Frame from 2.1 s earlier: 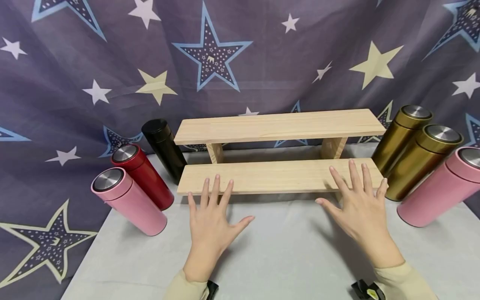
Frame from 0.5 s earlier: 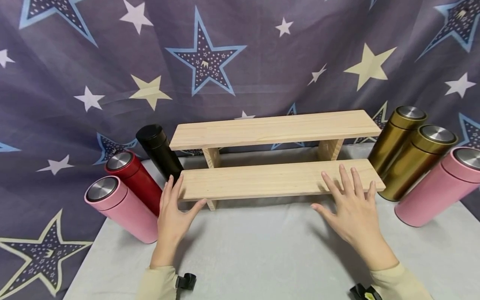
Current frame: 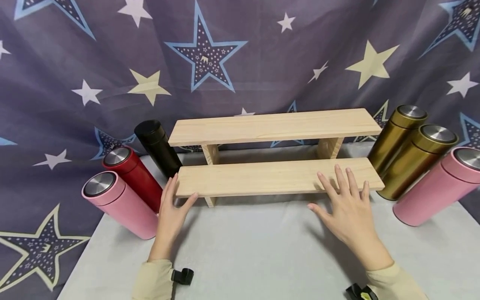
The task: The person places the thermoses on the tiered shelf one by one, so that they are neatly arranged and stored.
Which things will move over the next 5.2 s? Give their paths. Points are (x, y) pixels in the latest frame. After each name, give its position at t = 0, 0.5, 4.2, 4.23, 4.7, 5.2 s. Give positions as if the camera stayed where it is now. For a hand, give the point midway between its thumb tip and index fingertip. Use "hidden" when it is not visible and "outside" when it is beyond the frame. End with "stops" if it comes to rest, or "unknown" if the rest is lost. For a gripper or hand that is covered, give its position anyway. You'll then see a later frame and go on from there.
pink thermos: (439, 187) (439, 187) hidden hidden hidden (416, 160)

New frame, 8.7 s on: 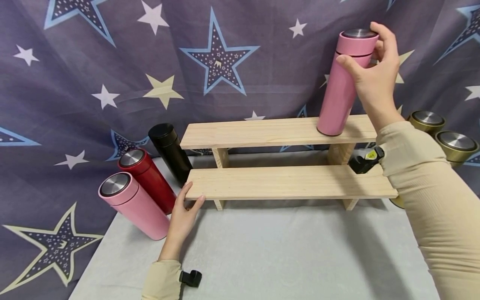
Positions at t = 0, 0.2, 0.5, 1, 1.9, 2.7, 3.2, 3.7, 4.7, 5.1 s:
right hand: (349, 43) (347, 43) (347, 44) (357, 48) (380, 91) (391, 133) (405, 155) (422, 162) (435, 162) (427, 160)

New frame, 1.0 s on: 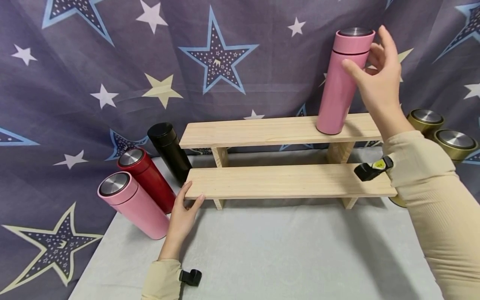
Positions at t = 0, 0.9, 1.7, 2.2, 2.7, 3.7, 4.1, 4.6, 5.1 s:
gold thermos: (451, 148) (451, 148) (451, 148) (451, 148) (451, 148) (451, 148) (451, 148) (441, 146) (440, 145)
right hand: (356, 47) (379, 90) (390, 132) (404, 153) (421, 161) (433, 160) (426, 158) (418, 156) (417, 156)

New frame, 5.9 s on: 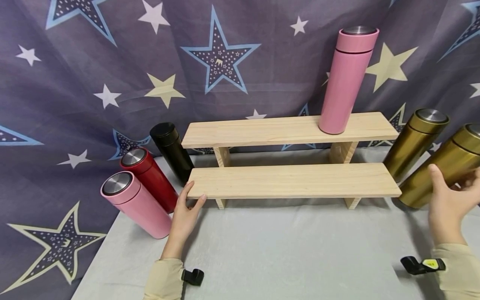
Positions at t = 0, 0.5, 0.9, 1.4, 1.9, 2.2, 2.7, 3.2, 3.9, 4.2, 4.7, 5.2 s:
gold thermos: (443, 168) (449, 167) (451, 163) (447, 159) (436, 154) (429, 151) (411, 148) (387, 145) (352, 141) (342, 140) (324, 134) (315, 123)

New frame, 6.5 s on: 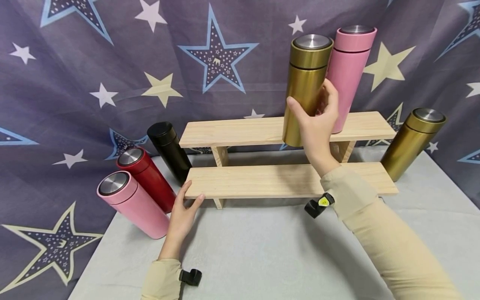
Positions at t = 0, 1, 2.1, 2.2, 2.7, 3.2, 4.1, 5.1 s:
gold thermos: (305, 91) (297, 81) (293, 83) stops
right hand: (298, 89) (290, 77) (288, 78) (286, 77) (286, 79) (291, 81) (306, 109) (326, 132)

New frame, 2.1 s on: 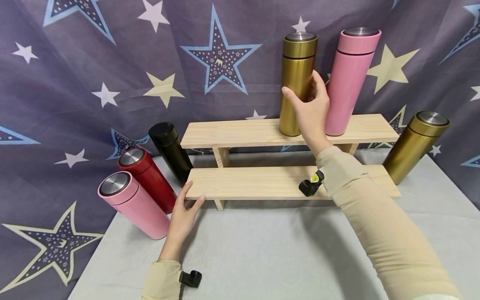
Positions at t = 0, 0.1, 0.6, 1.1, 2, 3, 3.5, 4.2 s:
right hand: (291, 79) (289, 79) (289, 80) (294, 83) (309, 111) (329, 134) (348, 139) (374, 148)

